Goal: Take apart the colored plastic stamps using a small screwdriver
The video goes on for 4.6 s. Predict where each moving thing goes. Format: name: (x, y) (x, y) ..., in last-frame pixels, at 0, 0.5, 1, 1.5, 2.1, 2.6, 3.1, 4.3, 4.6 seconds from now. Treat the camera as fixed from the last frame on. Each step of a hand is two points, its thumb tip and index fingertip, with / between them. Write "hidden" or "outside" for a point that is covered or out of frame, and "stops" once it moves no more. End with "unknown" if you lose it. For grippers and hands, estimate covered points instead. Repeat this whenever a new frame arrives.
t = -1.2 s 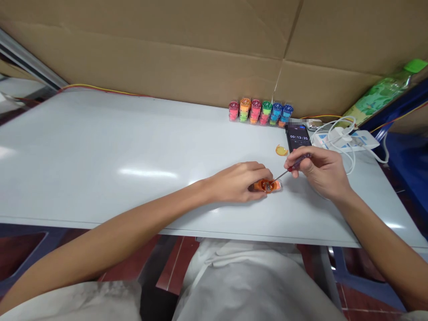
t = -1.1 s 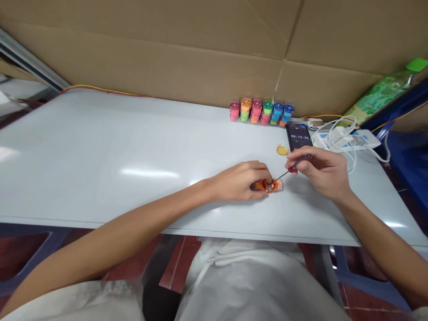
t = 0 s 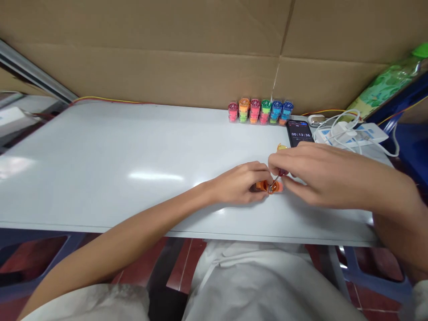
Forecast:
small screwdriver with purple and red handle: (280, 173) (276, 177) (282, 169) (280, 175) (282, 166) (283, 172) (278, 173) (285, 172) (289, 169)
right hand: (279, 178)/(284, 181) (283, 174)/(291, 181) (281, 174)/(284, 174) (278, 170)/(295, 176) (275, 169)/(292, 173) (279, 176)/(289, 178) (279, 170)/(290, 177) (289, 175)/(298, 180) (294, 172)/(304, 178)

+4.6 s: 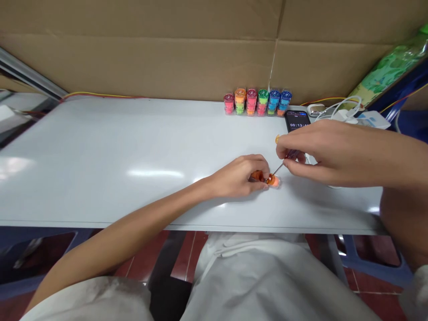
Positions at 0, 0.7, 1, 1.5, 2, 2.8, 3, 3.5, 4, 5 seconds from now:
small screwdriver with purple and red handle: (286, 160) (293, 147) (292, 146) (291, 143) (294, 144) (296, 145) (296, 146) (302, 150) (304, 150) (292, 165)
orange plastic stamp: (266, 179) (266, 160) (267, 160) (261, 152) (246, 132) (213, 125) (213, 114) (217, 107) (218, 107) (219, 105)
pink and red plastic stamp: (229, 100) (229, 100) (229, 100) (229, 100) (229, 100) (229, 100) (229, 100) (229, 100) (228, 99) (269, 161)
left hand: (268, 185)/(270, 184) (271, 144)/(271, 160) (275, 144)/(272, 160) (264, 138)/(267, 149) (247, 134)/(245, 128) (212, 132)/(216, 133) (214, 120)/(216, 116) (218, 112)/(221, 109) (227, 114)/(233, 93) (269, 160)/(269, 156)
right hand: (292, 163)/(302, 169) (292, 149)/(301, 156) (287, 149)/(299, 156) (295, 141)/(309, 149) (292, 143)/(303, 150) (297, 149)/(309, 155) (297, 150)/(306, 158) (302, 152)/(311, 160) (304, 154)/(309, 164) (281, 168)/(284, 164)

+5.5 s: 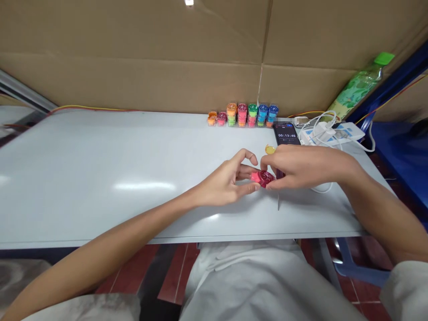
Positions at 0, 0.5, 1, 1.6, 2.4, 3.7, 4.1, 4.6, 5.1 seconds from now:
small screwdriver with purple and red handle: (279, 177) (306, 145) (292, 151) (297, 136) (304, 140) (269, 166) (266, 167) (266, 169) (261, 169)
pink and red plastic stamp: (263, 178) (257, 185) (256, 183) (256, 183) (256, 183) (258, 187) stops
translucent pink lid: hidden (292, 130) (281, 131) (297, 111) (276, 141) hidden hidden hidden hidden
left hand: (263, 187)/(256, 168) (249, 192)/(252, 187) (285, 149)/(276, 126) (305, 126)/(299, 121) (271, 146)/(273, 148) (262, 181)/(264, 186) (260, 182)/(263, 189) (259, 183)/(263, 190) (255, 183)/(262, 188)
right hand: (268, 184)/(272, 179) (294, 143)/(290, 133) (282, 147)/(274, 134) (292, 125)/(288, 115) (295, 136)/(292, 121) (251, 156)/(289, 157) (248, 159)/(285, 160) (248, 160)/(286, 161) (272, 165)/(268, 176)

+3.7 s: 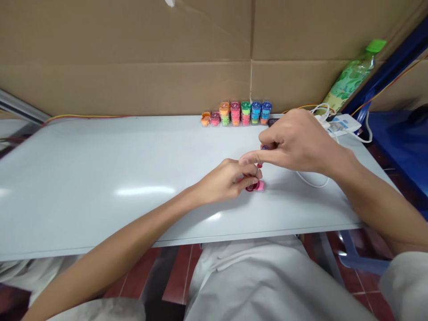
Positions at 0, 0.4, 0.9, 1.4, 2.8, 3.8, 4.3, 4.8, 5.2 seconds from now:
small screwdriver with purple and red handle: (260, 164) (258, 165) (258, 167) (253, 168) (253, 167) (256, 146) (255, 148) (260, 139) (265, 135)
pink and red plastic stamp: (253, 185) (254, 185) (254, 185) (253, 185) (253, 184) (250, 183) (250, 183) (251, 184) (251, 172)
left hand: (256, 179)/(259, 184) (254, 180)/(258, 187) (254, 181)/(258, 188) (250, 181)/(258, 187) (259, 181)/(255, 181) (256, 163)/(252, 163) (252, 167)/(252, 169) (251, 182)/(246, 172) (246, 172)/(252, 167)
right hand: (241, 155)/(281, 154) (239, 158)/(278, 157) (239, 160)/(278, 158) (264, 162)/(260, 174) (257, 163)/(258, 170) (265, 141)/(256, 145) (269, 138)/(258, 143) (276, 129)/(266, 130) (282, 123)/(271, 122)

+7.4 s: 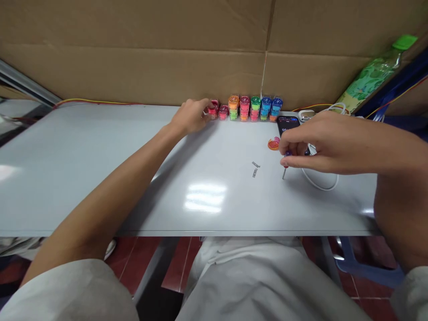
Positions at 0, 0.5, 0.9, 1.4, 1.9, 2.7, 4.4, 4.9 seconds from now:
small screwdriver with purple and red handle: hidden (284, 164) (285, 165) (286, 168) (284, 168) (283, 177) hidden (312, 170)
pink and red plastic stamp: (223, 111) (223, 111) (223, 111) (219, 128) (246, 171) (263, 193) (268, 192) (261, 191)

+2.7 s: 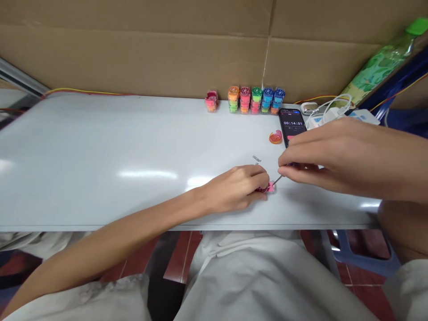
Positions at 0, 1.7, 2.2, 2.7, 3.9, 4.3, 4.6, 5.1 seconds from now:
small screwdriver with purple and red handle: (286, 171) hidden (317, 163) (324, 163) (324, 163) (323, 163) (303, 165) (275, 167)
translucent pink lid: hidden hidden hidden (273, 126) (284, 130) (279, 135) stops
left hand: (266, 194)/(264, 193) (267, 185)/(268, 187) (271, 141)/(262, 140) (280, 110)/(279, 121) (280, 131)/(290, 128) (270, 135)/(282, 137) (265, 176)/(276, 178) (264, 184)/(269, 189)
right hand: (289, 169)/(315, 177) (293, 173)/(301, 185) (323, 163)/(322, 166) (332, 162)/(330, 166) (331, 164)/(335, 165) (325, 160)/(337, 166) unknown

